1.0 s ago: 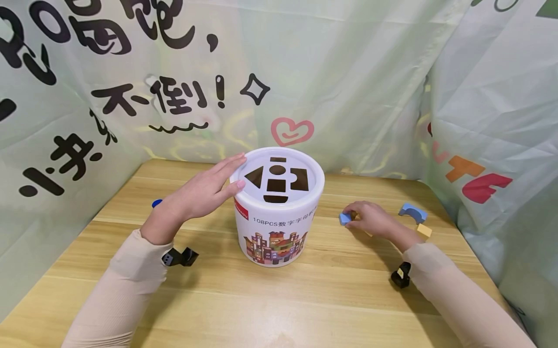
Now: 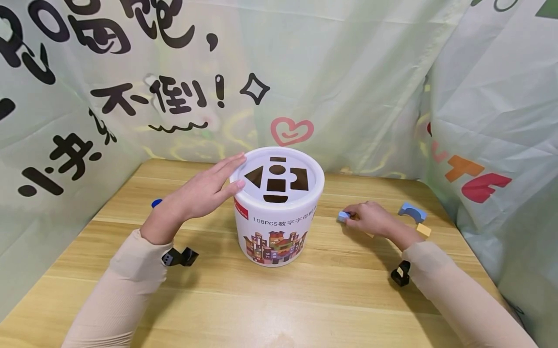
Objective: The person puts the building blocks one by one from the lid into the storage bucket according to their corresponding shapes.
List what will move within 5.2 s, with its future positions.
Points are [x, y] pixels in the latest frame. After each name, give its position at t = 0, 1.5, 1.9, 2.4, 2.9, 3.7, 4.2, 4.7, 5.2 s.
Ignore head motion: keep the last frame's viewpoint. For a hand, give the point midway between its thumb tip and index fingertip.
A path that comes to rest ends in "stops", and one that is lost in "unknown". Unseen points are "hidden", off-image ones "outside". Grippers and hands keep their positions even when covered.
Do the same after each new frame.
small light blue rectangular block: [344, 217] [329, 154] [310, 147] [287, 148] [278, 154] hidden hidden hidden hidden
right hand: [349, 218] [336, 156] [316, 147] [293, 148] [283, 152] [298, 153] [327, 161] [348, 184] [362, 203]

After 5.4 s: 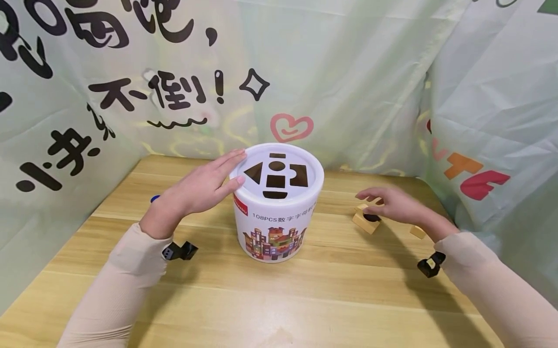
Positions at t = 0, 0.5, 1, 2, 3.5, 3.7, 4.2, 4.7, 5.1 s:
yellow arch block: [365, 222] [365, 224] [366, 225] [366, 230] [356, 198] [355, 196] [352, 184] [356, 174] [339, 166]
right hand: [365, 205] [365, 215] [366, 219] [367, 222] [362, 198] [362, 196] [357, 181] [354, 175] [337, 157]

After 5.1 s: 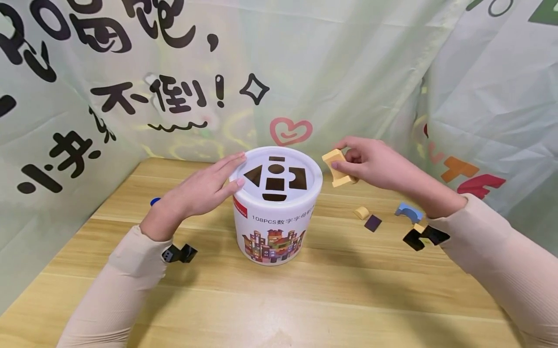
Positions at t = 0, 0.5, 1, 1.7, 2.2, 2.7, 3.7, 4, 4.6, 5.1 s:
yellow arch block: [337, 167] [313, 164] [300, 174] hidden hidden hidden hidden hidden hidden hidden
right hand: [335, 160] [312, 159] [303, 167] [305, 171] [323, 174] [354, 192] [369, 215] [370, 216] [370, 220] [373, 229]

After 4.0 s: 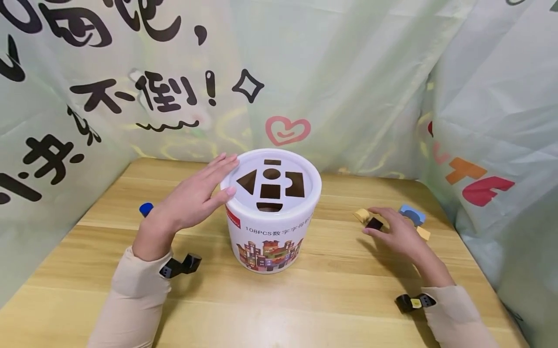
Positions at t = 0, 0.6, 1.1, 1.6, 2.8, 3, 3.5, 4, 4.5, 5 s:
dark purple triangular block: [374, 224] [374, 225] [374, 231] [380, 240] [367, 215] [363, 208] [349, 186] [318, 178] [281, 194] [270, 194]
right hand: [372, 220] [371, 223] [374, 233] [383, 240] [373, 219] [370, 212] [358, 190] [325, 182] [287, 198] [274, 197]

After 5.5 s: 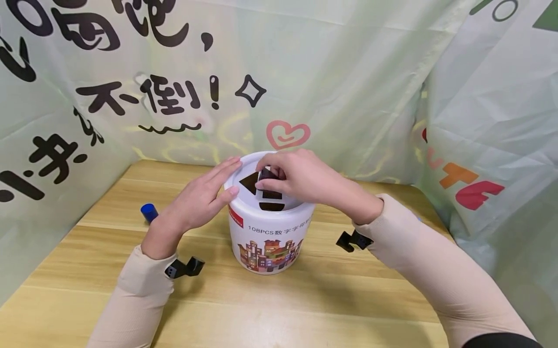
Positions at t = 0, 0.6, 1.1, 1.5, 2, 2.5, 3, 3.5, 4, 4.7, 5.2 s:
dark purple triangular block: [269, 178] [253, 179] hidden hidden hidden hidden hidden hidden hidden hidden hidden
small yellow semicircle block: [359, 217] [359, 217] [359, 217] [359, 217] [359, 217] [359, 217] [359, 217] [359, 217] [360, 217] [355, 219] [357, 206]
right hand: [261, 180] [252, 173] [266, 169] [297, 167] [328, 174] [347, 188] [357, 201] [365, 211] [365, 215] [359, 216] [358, 205]

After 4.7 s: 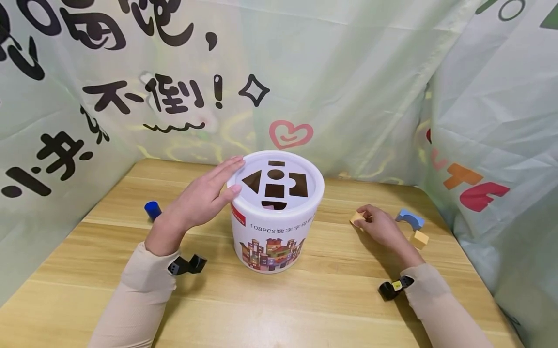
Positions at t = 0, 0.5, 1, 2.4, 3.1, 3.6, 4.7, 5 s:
small yellow semicircle block: [357, 219] [359, 206] [347, 185] [276, 197] hidden hidden hidden hidden
right hand: [361, 217] [361, 205] [351, 185] [281, 199] [285, 196] [323, 186] [400, 206] [417, 222]

